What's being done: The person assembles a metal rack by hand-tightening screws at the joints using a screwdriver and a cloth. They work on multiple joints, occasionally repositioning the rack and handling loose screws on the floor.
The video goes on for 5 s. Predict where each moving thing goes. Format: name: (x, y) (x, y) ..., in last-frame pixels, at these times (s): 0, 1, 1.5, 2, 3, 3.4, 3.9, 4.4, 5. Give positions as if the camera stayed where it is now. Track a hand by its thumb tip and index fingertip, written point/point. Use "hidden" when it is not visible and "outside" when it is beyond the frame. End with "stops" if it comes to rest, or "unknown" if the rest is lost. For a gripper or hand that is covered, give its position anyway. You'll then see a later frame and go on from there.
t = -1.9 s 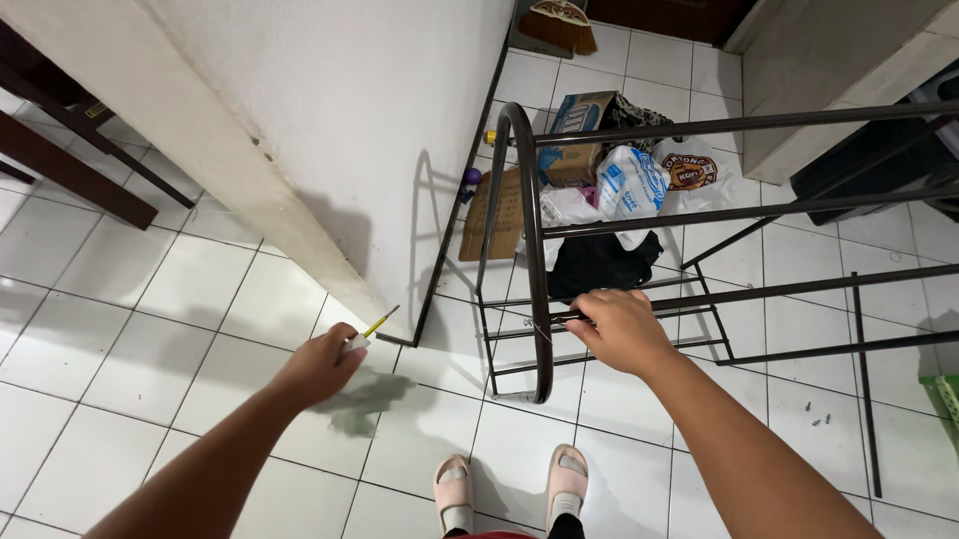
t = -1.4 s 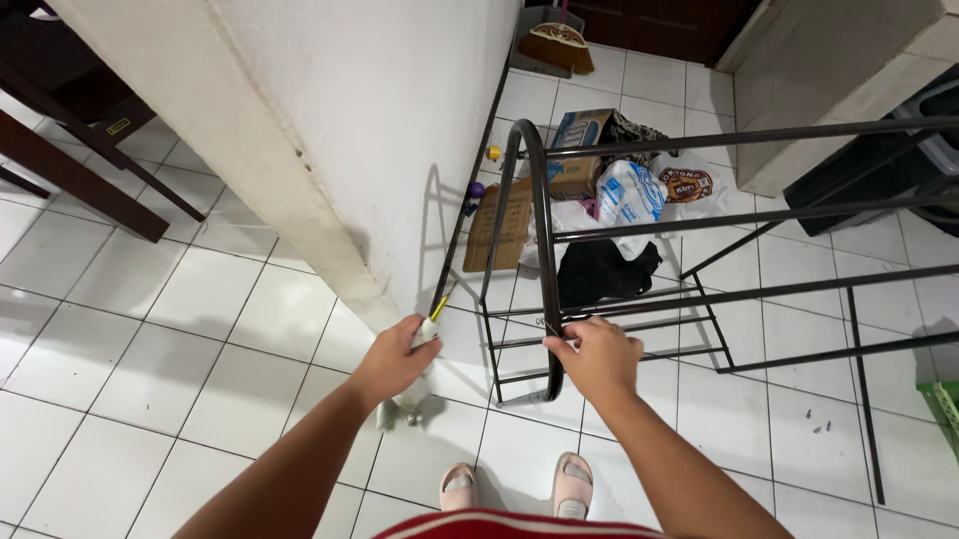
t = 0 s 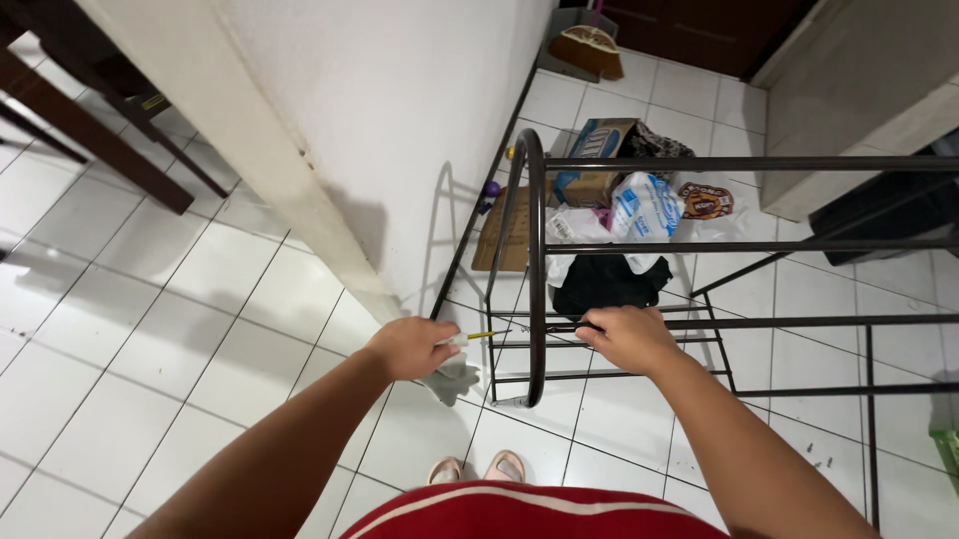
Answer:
white cloth: (447, 377) (438, 367) (423, 379) (406, 369) (418, 368) (399, 361) (432, 362) (429, 391) (421, 403)
left hand: (456, 349)/(447, 344) (461, 341)/(451, 336) (470, 338)/(453, 343) (471, 332)/(442, 349) (464, 333)/(451, 334) (461, 332)/(443, 351) (453, 345)/(443, 330) (461, 353)/(444, 353) (461, 368)/(450, 349)
right hand: (580, 333)/(587, 328) (578, 337)/(591, 340) (579, 337)/(592, 344) (573, 340)/(590, 340) (573, 343)/(589, 341) (574, 341)/(592, 341) (576, 339)/(592, 338) (579, 346)/(598, 348) (580, 342)/(600, 342)

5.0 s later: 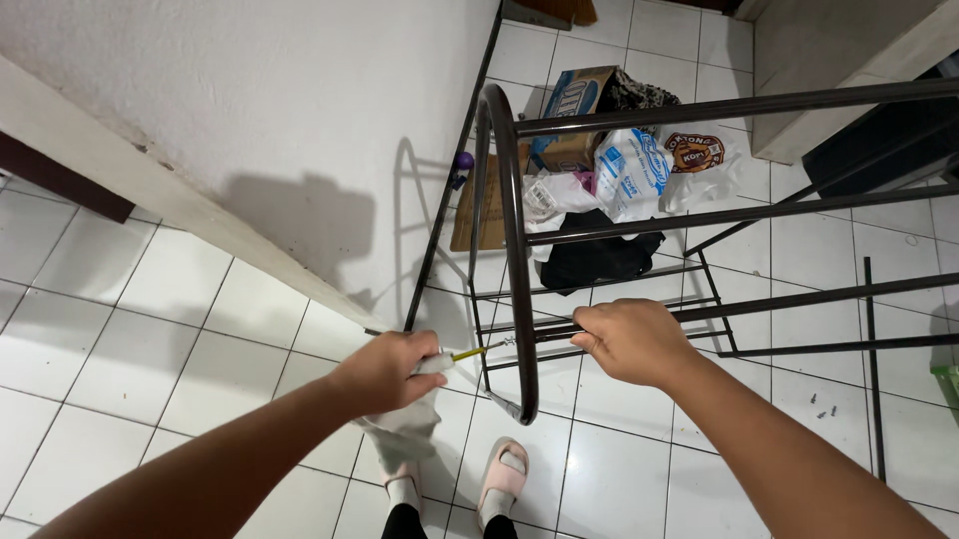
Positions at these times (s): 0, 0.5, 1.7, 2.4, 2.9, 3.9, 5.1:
yellow-shaft screwdriver: (460, 356) (459, 353) (461, 359) (438, 329) (501, 316) (463, 271) (511, 202)
white cloth: (402, 430) (366, 413) (349, 438) (369, 414) (452, 410) (435, 364) (456, 289)
left hand: (443, 383)/(429, 363) (444, 365)/(429, 386) (446, 358)/(442, 382) (435, 336)/(442, 347) (511, 341)/(501, 345) (483, 299)/(482, 292) (523, 237)/(525, 230)
right hand: (574, 338)/(596, 335) (575, 340)/(596, 337) (569, 341)/(583, 335) (561, 340)/(571, 306) (559, 346)/(559, 324) (504, 357)/(488, 339) (517, 339)/(507, 336)

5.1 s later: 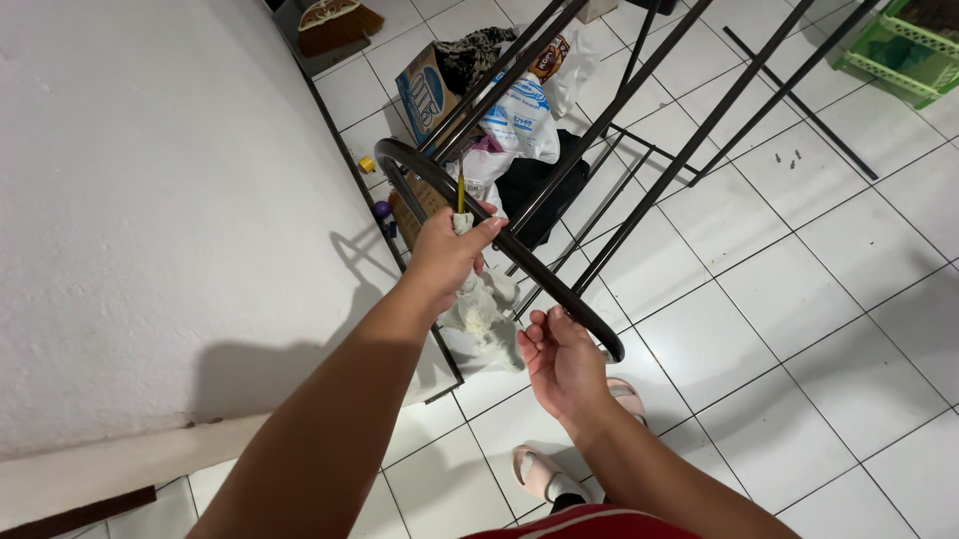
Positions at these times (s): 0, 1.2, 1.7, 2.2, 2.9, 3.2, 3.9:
yellow-shaft screwdriver: (462, 202) (458, 205) (455, 200) (434, 228) (566, 211) (671, 169) (804, 139)
white cloth: (479, 307) (482, 313) (479, 306) (481, 331) (612, 338) (729, 282) (825, 225)
small metal screw: (550, 313) (545, 316) (537, 317) (588, 269) (811, 189) (944, 201) outside
left hand: (496, 221)/(492, 215) (495, 222)/(488, 217) (492, 220)/(486, 213) (467, 236)/(464, 241) (605, 219)/(596, 231) (709, 180)/(695, 190) (839, 147)/(823, 159)
right hand: (559, 304)/(549, 308) (550, 309)/(550, 323) (545, 313)/(539, 321) (592, 267)/(580, 278) (820, 197)/(793, 198) (953, 196)/(954, 197) outside

